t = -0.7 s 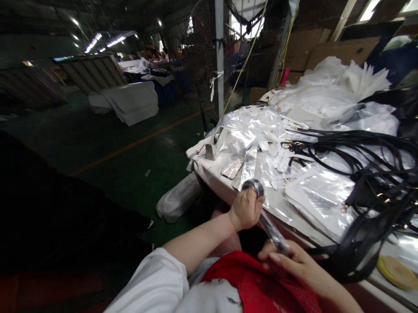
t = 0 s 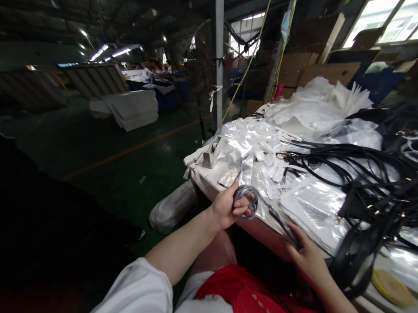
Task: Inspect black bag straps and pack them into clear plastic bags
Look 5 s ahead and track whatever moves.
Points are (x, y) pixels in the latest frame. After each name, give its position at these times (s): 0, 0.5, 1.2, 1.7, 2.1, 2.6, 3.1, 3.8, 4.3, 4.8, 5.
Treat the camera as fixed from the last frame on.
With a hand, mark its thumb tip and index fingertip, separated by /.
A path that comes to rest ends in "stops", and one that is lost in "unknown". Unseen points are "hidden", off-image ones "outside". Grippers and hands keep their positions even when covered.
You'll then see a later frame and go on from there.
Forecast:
black strap in clear plastic sleeve: (248, 202) (262, 208) (265, 253) (268, 270) (271, 263) (275, 264) (277, 277) (270, 298) (271, 296) (272, 295) (273, 298)
left hand: (238, 180)/(254, 198) (276, 224)/(269, 217) (276, 236)/(271, 256) (279, 241)/(277, 240) (278, 237)/(279, 237) (274, 234)/(275, 238) (286, 254)/(291, 255) (277, 273)/(278, 281) stops
right hand: (279, 240)/(278, 226) (284, 256)/(267, 265) (280, 247)/(272, 258) (270, 255)/(267, 257) (275, 255)/(267, 257) (271, 257)/(268, 256) (276, 271)/(274, 277) (304, 232)/(300, 231) (306, 219)/(305, 219) (318, 215)/(321, 215) (317, 210)/(327, 212)

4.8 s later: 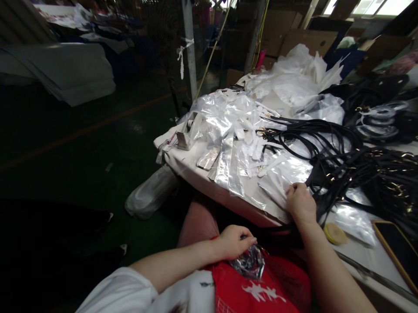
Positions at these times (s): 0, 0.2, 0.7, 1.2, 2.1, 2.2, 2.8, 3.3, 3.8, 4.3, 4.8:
black strap in clear plastic sleeve: (249, 261) (249, 263) (250, 266) (249, 268) (245, 268) (242, 269) (247, 265) (248, 265) (251, 274) (258, 274) (255, 261)
white paper tie strip: hidden hidden (281, 184) (279, 189) (254, 249) (253, 246) (254, 252) (259, 266) (255, 259) (270, 242) (267, 240)
left hand: (255, 241)/(255, 245) (255, 242)/(255, 246) (257, 246)/(256, 249) (256, 246)/(255, 249) (256, 242)/(255, 247) (256, 242)/(256, 247) (254, 242)/(255, 246) (254, 243)/(254, 247) (259, 252)/(259, 260) (274, 257)/(270, 265) (271, 240)/(262, 249)
right hand: (289, 187)/(291, 187) (289, 183)/(296, 184) (281, 185)/(283, 192) (284, 187)/(279, 195) (251, 262)/(254, 265) (250, 257)/(251, 257) (257, 262)/(260, 268) (260, 266)/(265, 270) (259, 251)/(261, 256) (261, 235)/(258, 239) (272, 235)/(265, 234)

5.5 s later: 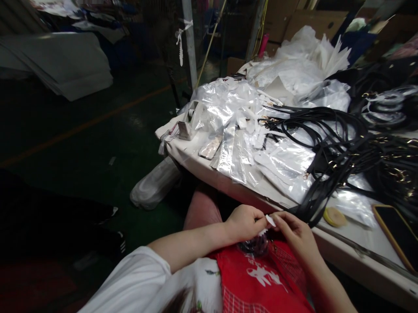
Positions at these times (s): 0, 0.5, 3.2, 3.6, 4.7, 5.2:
left hand: (271, 221)/(261, 231) (261, 209)/(260, 214) (246, 194)/(245, 203) (249, 201)/(243, 208) unknown
right hand: (276, 219)/(270, 221) (283, 221)/(279, 224) (321, 162)/(317, 163) (298, 166)/(295, 169) (274, 172)/(270, 166) (328, 224)/(333, 213)

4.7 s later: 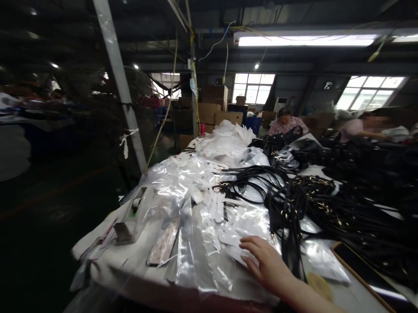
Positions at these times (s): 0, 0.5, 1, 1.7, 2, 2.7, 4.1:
bunch of white paper strips: (233, 243) (233, 243) (233, 243) (233, 243) (233, 243) (233, 243) (218, 235)
right hand: (245, 256)/(239, 249) (326, 308)/(320, 283) (325, 301)/(320, 283) (247, 229)/(245, 227) (253, 222)/(255, 225) (258, 283)/(253, 280) (229, 245)/(232, 241)

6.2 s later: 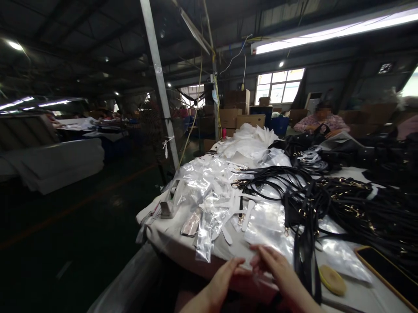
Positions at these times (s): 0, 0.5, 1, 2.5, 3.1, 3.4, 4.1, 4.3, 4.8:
clear plastic sleeve: (251, 272) (249, 274) (246, 275) (255, 292) (259, 297) (257, 296) (263, 311) (260, 303) (262, 310)
left hand: (245, 267)/(252, 270) outside unknown
right hand: (260, 250)/(253, 254) (284, 238)/(277, 233) (250, 299)/(248, 265) (262, 288)/(260, 296) (261, 296)/(271, 308) (260, 307)/(255, 290) (260, 305)/outside (265, 301)/(267, 312) (292, 263)/(302, 272)

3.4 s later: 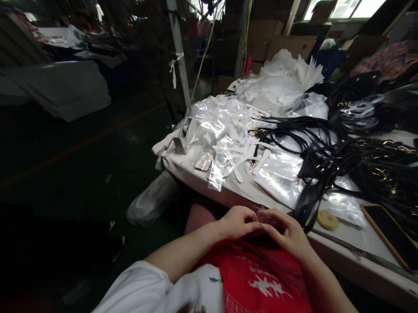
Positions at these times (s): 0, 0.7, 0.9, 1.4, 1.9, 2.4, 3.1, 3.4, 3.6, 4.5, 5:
clear plastic sleeve: (260, 219) (262, 227) (261, 223) (261, 227) (260, 224) (273, 230) (273, 224) (271, 221) (266, 224) (265, 228) (273, 227)
black bag strap: hidden hidden hidden (292, 214) (292, 219) (291, 214) (300, 204) (294, 201) (286, 203) (300, 218) (291, 214)
left hand: (265, 227)/(259, 231) (269, 240)/(258, 239) (267, 235)/(259, 236) (264, 236)/(259, 239) (262, 227)/(258, 240) (278, 235)/(275, 243) (285, 226)/(275, 241) (278, 222)/(271, 234) (275, 219)/(270, 232) (268, 238)/(260, 236) (277, 243)/(273, 242)
right hand: (263, 226)/(259, 215) (261, 224)/(271, 233) (266, 223)/(266, 229) (295, 204)/(301, 211) (297, 209)/(303, 209) (289, 208)/(283, 211) (325, 177)/(311, 178) (329, 176)/(306, 189) (278, 197)/(272, 203) (343, 188)/(331, 194) (283, 213)/(276, 219)

